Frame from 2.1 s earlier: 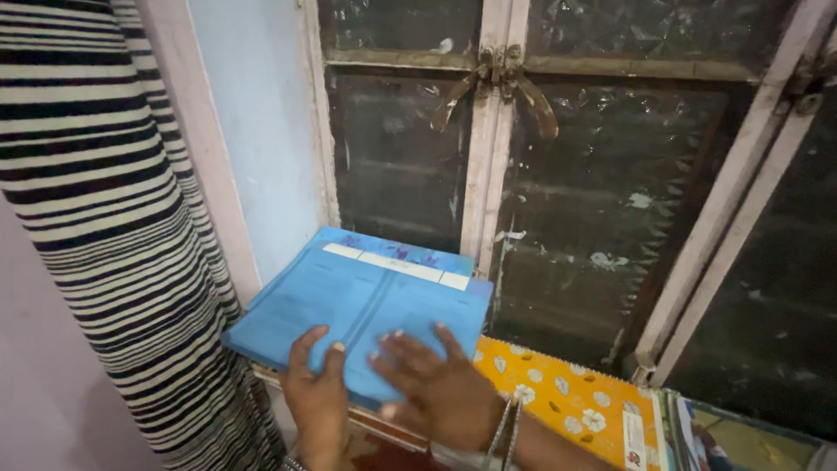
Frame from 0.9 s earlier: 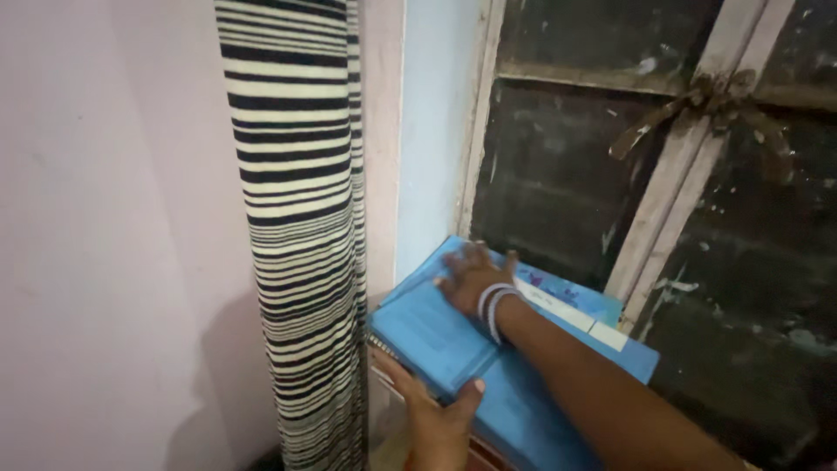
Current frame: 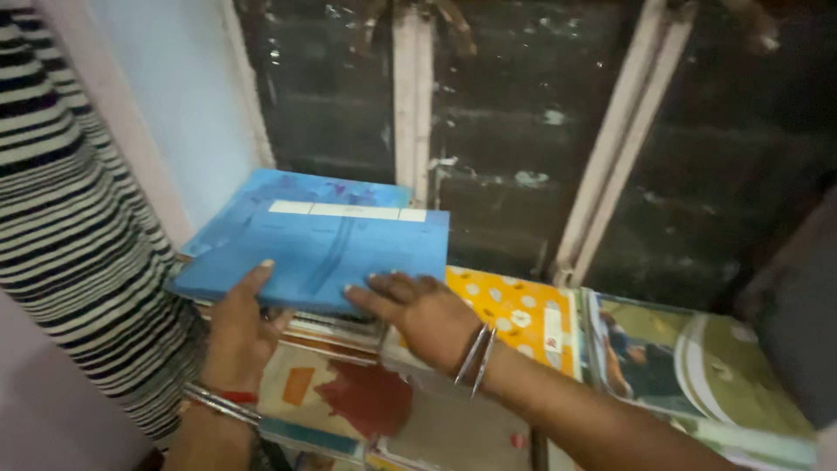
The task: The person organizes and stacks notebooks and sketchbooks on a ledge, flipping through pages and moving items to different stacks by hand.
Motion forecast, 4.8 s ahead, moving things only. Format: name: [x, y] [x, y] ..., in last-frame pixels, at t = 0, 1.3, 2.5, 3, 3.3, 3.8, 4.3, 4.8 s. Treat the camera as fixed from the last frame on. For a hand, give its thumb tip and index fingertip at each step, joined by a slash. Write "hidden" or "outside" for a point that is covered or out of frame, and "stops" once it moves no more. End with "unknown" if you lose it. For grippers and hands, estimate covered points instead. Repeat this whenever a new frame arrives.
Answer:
plain blue book with white label strip: [330, 258] [502, 335] [499, 342] [493, 314] stops
blue notebook with purple pattern: [307, 192] [307, 192] [307, 192] [307, 192] [294, 236] [309, 264] [310, 258] [317, 262]
left hand: [272, 268]/[253, 254] [438, 370]/[406, 342] [445, 373]/[442, 350] [326, 311]/[329, 303] [315, 306]/[329, 305] [297, 321]/[292, 307] [267, 319]/[306, 305] [331, 336]/[300, 306]
right hand: [403, 330]/[351, 291] [563, 420]/[542, 379] [516, 338]/[519, 306] [394, 284]/[369, 279] [386, 287]/[364, 281] [321, 366]/[306, 312] [317, 350]/[298, 306] [259, 328]/[229, 301]

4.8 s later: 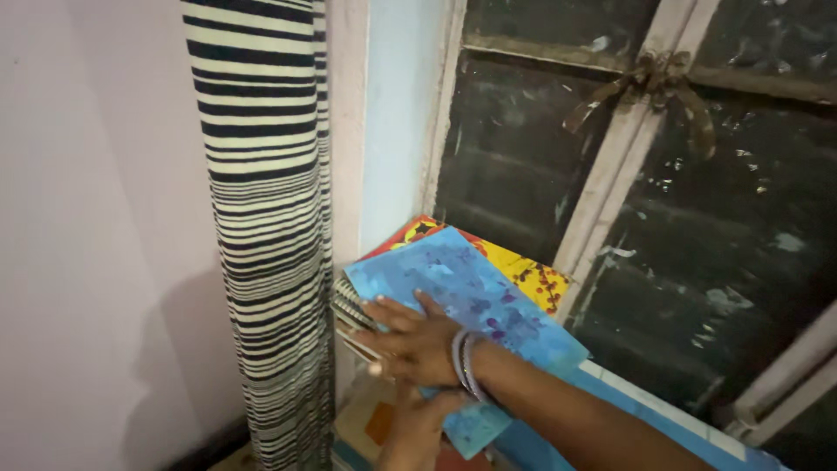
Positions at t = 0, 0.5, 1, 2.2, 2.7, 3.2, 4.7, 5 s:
blue notebook with purple pattern: [464, 314] [451, 334] [457, 328] [491, 299] [485, 296] [478, 311] outside outside
left hand: [454, 394]/[427, 348] [413, 299]/[392, 264] [407, 271]/[382, 248] [464, 338]/[480, 314] [466, 301]/[464, 272] [488, 272]/[496, 251] outside outside
right hand: [391, 358]/[370, 321] [401, 279]/[395, 254] [523, 330]/[537, 300] [500, 400]/[484, 357] [497, 333]/[499, 292] [525, 298]/[532, 269] outside outside

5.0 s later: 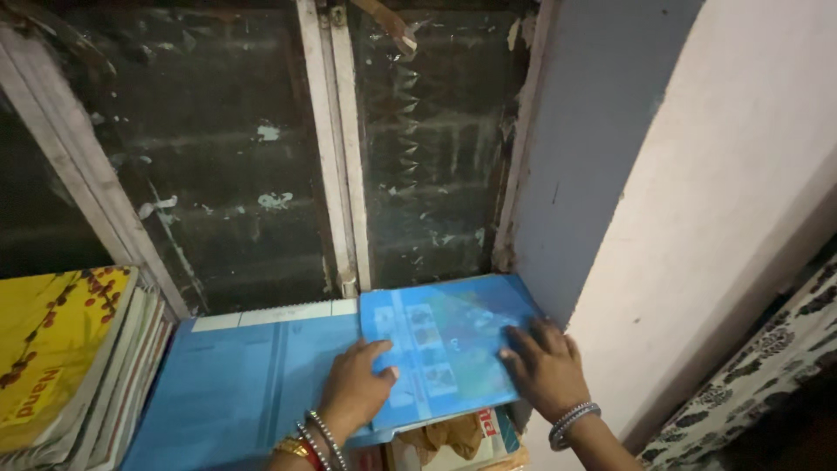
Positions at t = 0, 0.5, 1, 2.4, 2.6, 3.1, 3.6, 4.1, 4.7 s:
blue notebook with purple pattern: [447, 347] [448, 341] [451, 341] [277, 316] stops
left hand: [391, 367]/[384, 339] [387, 343]/[381, 322] [400, 322]/[387, 294] outside outside outside outside outside [16, 449]/[3, 388]
right hand: [502, 356]/[511, 325] [519, 327]/[523, 337] [503, 346]/[502, 336] [33, 355]/[9, 320] outside outside outside [97, 376]/[51, 346] [130, 274]/[148, 261]

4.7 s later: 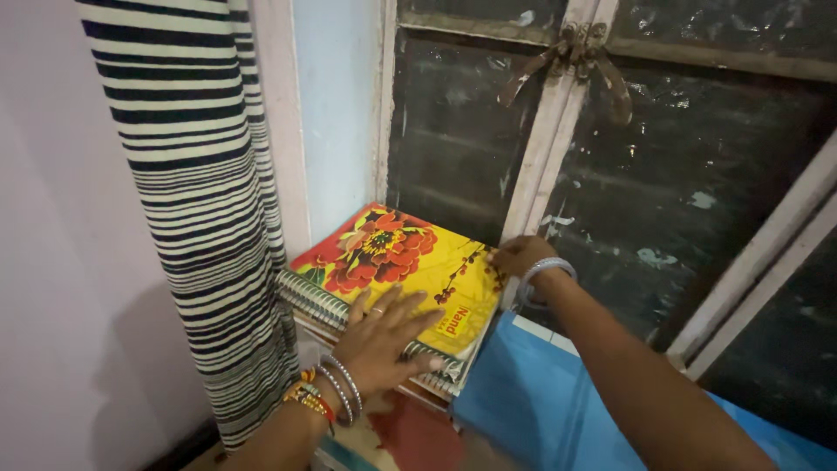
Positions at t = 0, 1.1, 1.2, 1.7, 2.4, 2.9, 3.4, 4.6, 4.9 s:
yellow floral notebook: [405, 272] [490, 283] [464, 298] [438, 310] [438, 316] [425, 305] [501, 322] [573, 408] [607, 413]
left hand: [438, 360]/[438, 310] [407, 242]/[382, 224] [391, 256]/[355, 234] [373, 287]/[328, 246] [368, 282]/[362, 259] [357, 276]/[356, 257] [444, 307]/[450, 295] [482, 459]/[452, 404] outside
right hand: [493, 258]/[502, 253] [481, 153]/[478, 105] [439, 210]/[429, 197] [411, 243]/[419, 217] [395, 284]/[397, 254] [511, 331]/[525, 308] [662, 380]/[656, 369] outside/[678, 425] outside

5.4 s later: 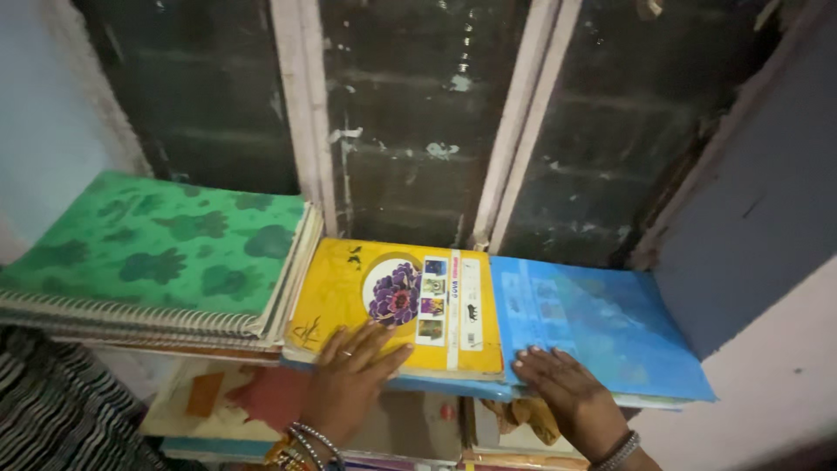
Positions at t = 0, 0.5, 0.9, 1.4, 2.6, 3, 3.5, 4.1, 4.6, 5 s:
yellow floral notebook: [396, 307] [398, 305] [402, 273] stops
spiral notebook with green front and purple back: [163, 246] [163, 246] [163, 246] [163, 246] [163, 246] [163, 246] [163, 246] [160, 242] [152, 224] [176, 128]
left hand: [384, 377]/[404, 346] [383, 382]/[394, 347] [369, 365]/[387, 332] [156, 289]/[153, 256] [189, 288]/[149, 235] [197, 298]/[187, 259] [197, 317]/[206, 288] [199, 315]/[198, 294] [183, 249]/[152, 200] [50, 120]/outside
right hand: [538, 392]/[517, 363] [489, 395]/[472, 362] [477, 359]/[464, 342] [229, 348]/[207, 314] [126, 257]/[93, 217] [62, 283]/[31, 272] [48, 295]/[30, 273] [258, 198]/[259, 176] [274, 189]/[256, 164] outside

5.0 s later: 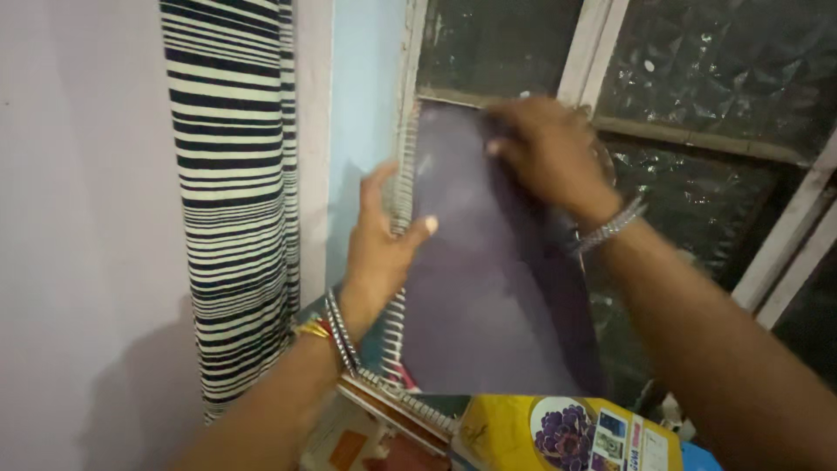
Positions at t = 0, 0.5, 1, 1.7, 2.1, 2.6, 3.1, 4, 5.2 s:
spiral notebook with green front and purple back: [490, 255] [443, 340] [426, 346] [433, 342] [436, 348] [515, 342] outside outside outside
left hand: [429, 234]/[391, 176] [391, 321]/[358, 290] [390, 334]/[356, 288] [389, 337]/[390, 315] [393, 335]/[395, 311] [468, 336]/[417, 286] outside outside outside
right hand: [497, 162]/[496, 123] [372, 313]/[365, 297] [397, 295]/[403, 277] [382, 418]/[383, 373] [516, 392]/[524, 393] [609, 415]/[598, 402] outside outside outside

